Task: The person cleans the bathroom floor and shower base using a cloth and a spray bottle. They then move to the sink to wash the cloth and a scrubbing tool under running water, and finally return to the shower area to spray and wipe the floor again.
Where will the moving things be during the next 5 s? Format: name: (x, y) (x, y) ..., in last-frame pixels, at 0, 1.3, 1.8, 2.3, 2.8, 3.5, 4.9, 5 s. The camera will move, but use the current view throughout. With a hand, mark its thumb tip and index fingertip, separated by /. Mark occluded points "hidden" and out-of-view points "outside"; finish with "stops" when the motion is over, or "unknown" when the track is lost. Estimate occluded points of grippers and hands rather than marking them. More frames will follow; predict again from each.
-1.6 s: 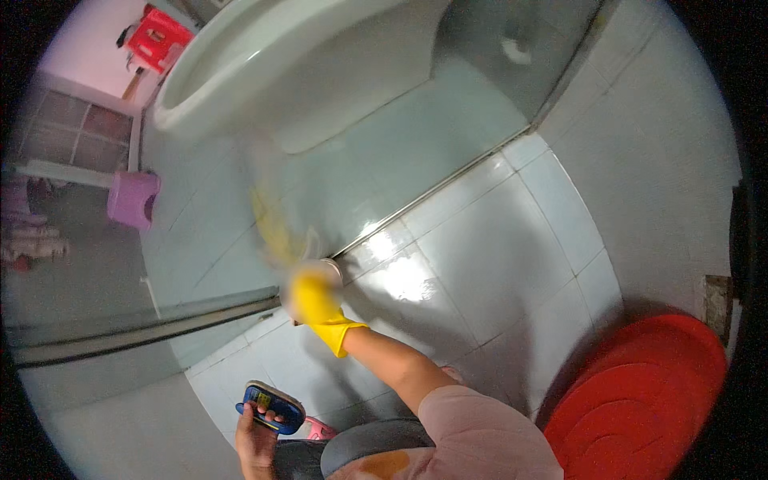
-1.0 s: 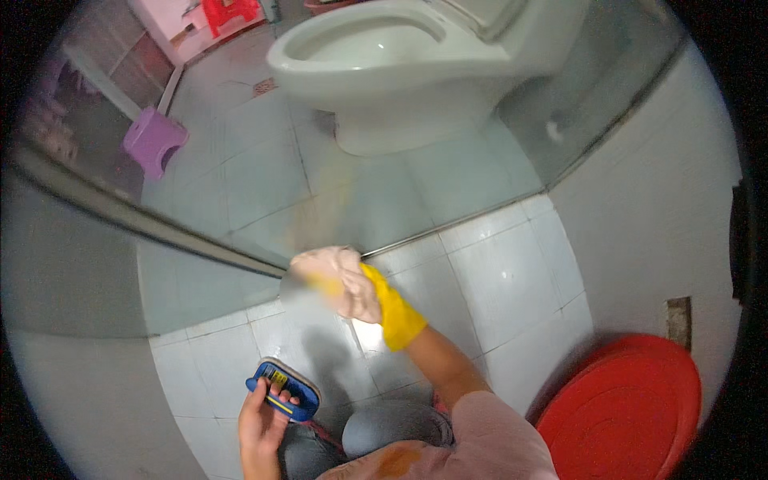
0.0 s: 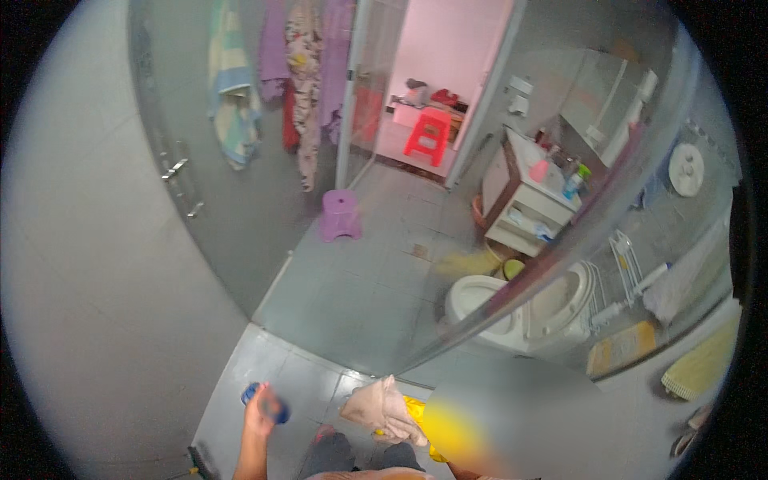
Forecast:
beige cleaning cloth: (382, 410) outside (418, 461) (381, 429) (397, 340) (467, 380) (453, 319) (459, 316)
blue scrubbing brush: (265, 403) (150, 178) (159, 181) (207, 240) (175, 248) (283, 205) (464, 194) (470, 198)
sliding glass shower door: (350, 222) (315, 240) (306, 264) (406, 299) (581, 305) (582, 399) (544, 440) (544, 440)
left hand: (260, 386)/(267, 385) (174, 172)/(167, 180) (185, 180)/(181, 194) (233, 246)/(240, 253) (196, 248)/(201, 259) (300, 211)/(300, 219) (473, 196)/(470, 202) (479, 198)/(476, 204)
right hand: (387, 412)/(379, 413) outside (378, 471)/(394, 457) (415, 401)/(400, 397) (415, 341)/(432, 332) (487, 372)/(509, 370) (448, 309)/(442, 314) (452, 302)/(447, 309)

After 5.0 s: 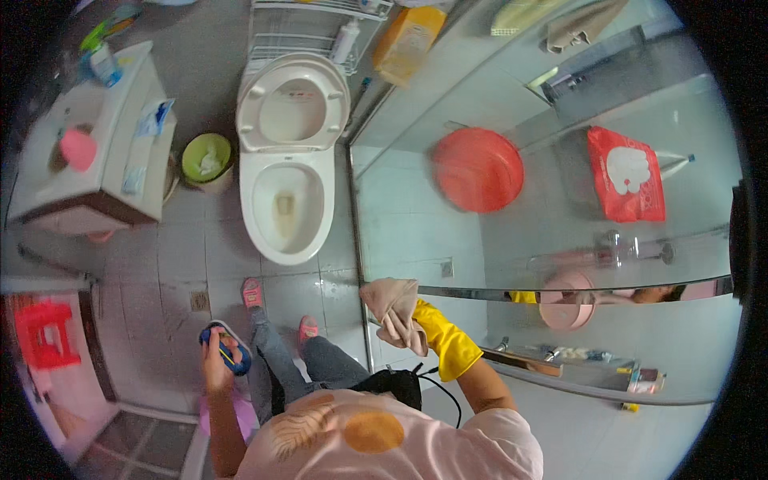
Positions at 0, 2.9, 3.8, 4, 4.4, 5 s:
beige cleaning cloth: (394, 310) (380, 195) (363, 216) (370, 170) (371, 169) (368, 272)
blue scrubbing brush: (226, 348) (236, 209) (231, 213) (248, 201) stops
left hand: (213, 331)/(224, 332) (213, 207)/(221, 212) (225, 213)/(223, 208) (237, 200)/(244, 207) stops
right hand: (387, 324)/(386, 321) (375, 200)/(376, 198) (357, 217)/(360, 216) (358, 179)/(362, 179) (357, 175)/(360, 174) (363, 272)/(365, 273)

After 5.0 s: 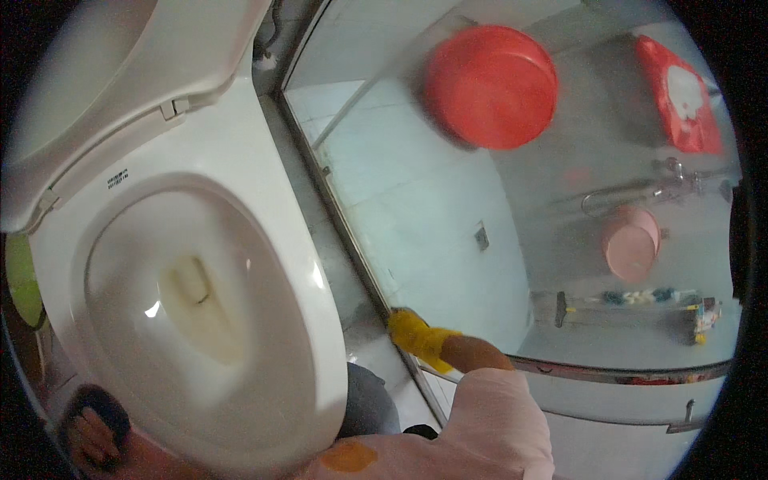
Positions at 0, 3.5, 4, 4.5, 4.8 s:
beige cleaning cloth: (397, 314) (717, 355) (502, 325) hidden (527, 192)
blue scrubbing brush: (96, 420) hidden hidden hidden (127, 445)
right hand: (389, 318)/(391, 317) (705, 357)/(714, 353) (515, 336)/(515, 324) unknown

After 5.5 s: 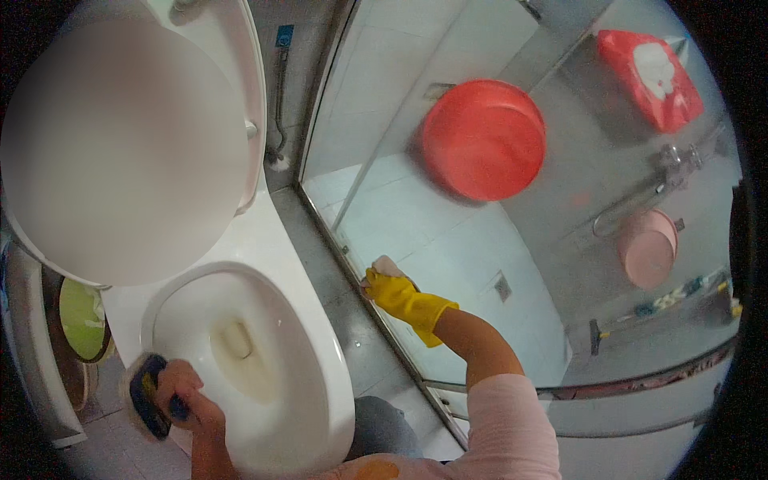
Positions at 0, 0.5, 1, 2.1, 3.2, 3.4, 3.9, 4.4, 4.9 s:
beige cleaning cloth: (383, 270) (326, 198) (318, 185) (317, 182) (391, 339) (350, 285) (333, 244) (388, 348) (405, 407)
blue scrubbing brush: (154, 395) (148, 398) (155, 404) (166, 395) (162, 407) (162, 409) (165, 398) (160, 414) (176, 434)
left hand: (170, 396)/(166, 379) (180, 416)/(175, 408) (185, 403)/(164, 388) (185, 397)/(168, 385) (187, 418)/(178, 403) (191, 422)/(183, 406) (195, 418)/(186, 403) (194, 433)/(190, 417) (202, 464)/(207, 445)
right hand: (369, 282)/(372, 283) (317, 216)/(318, 219) (301, 186)/(306, 189) (295, 185)/(299, 189) (375, 342)/(379, 340) (349, 292)/(351, 288) (330, 250)/(330, 246) (386, 356)/(385, 352) (394, 405)/(398, 386)

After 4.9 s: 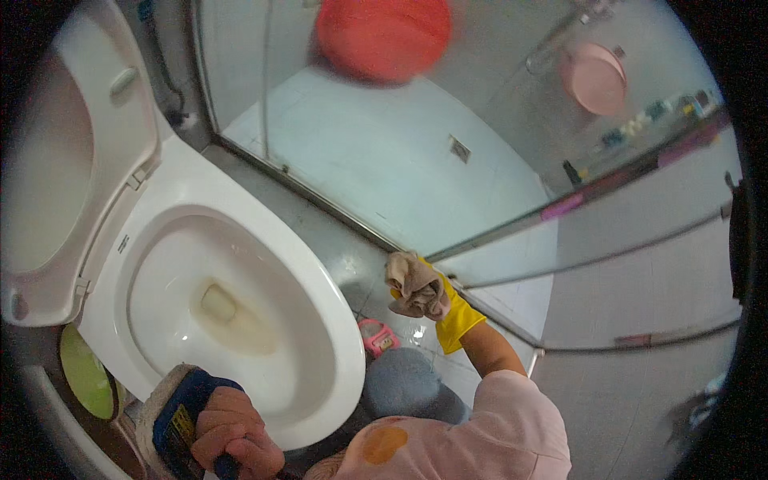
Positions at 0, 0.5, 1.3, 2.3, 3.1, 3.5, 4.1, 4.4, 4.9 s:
beige cleaning cloth: (415, 286) (433, 320) (459, 325) (533, 154) (419, 141) (386, 217) (385, 214) (457, 324) (493, 325)
blue scrubbing brush: (186, 420) (281, 465) (409, 328) (400, 327) (402, 328) (407, 325) stops
left hand: (224, 440)/(225, 417) outside/(340, 472) (453, 337)/(434, 312) (429, 332)/(426, 327) (440, 340)/(437, 334) (442, 335)/(439, 328) (447, 341)/(446, 334) (448, 336)/(446, 331) (442, 335)/(440, 331)
right hand: (403, 287)/(398, 268) (441, 303)/(423, 311) (472, 312)/(459, 302) (552, 180)/(548, 158) (422, 167)/(432, 157) (402, 217)/(394, 199) (389, 230)/(379, 215) (453, 316)/(446, 303) (501, 315)/(497, 308)

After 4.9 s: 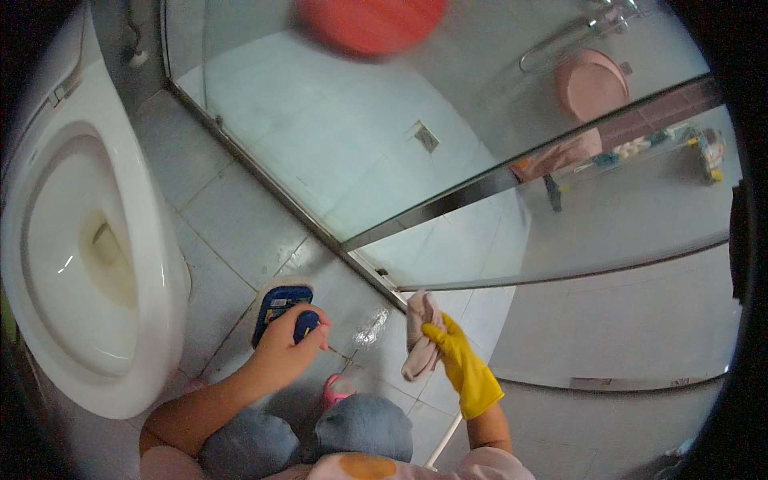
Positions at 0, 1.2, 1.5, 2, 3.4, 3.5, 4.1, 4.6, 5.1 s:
beige cleaning cloth: (421, 335) (444, 260) (514, 252) (480, 243) (665, 202) (535, 255) (640, 226) (633, 275) (541, 262)
blue scrubbing brush: (283, 312) (387, 318) (394, 317) (399, 311) (405, 306) (400, 303) (420, 311) (429, 309) (386, 324)
left hand: (326, 330)/(325, 324) (423, 337)/(419, 335) (432, 335)/(429, 332) (428, 328)/(426, 324) (423, 329)/(421, 323) (421, 327)/(420, 322) (439, 333)/(439, 327) (441, 328)/(440, 321) (402, 327)/(399, 321)
right hand: (432, 324)/(430, 314) (462, 256)/(451, 247) (528, 249)/(519, 234) (481, 249)/(474, 239) (649, 229)/(669, 213) (546, 268)/(559, 253) (637, 240)/(667, 212) (654, 274)/(646, 250) (533, 252)/(525, 236)

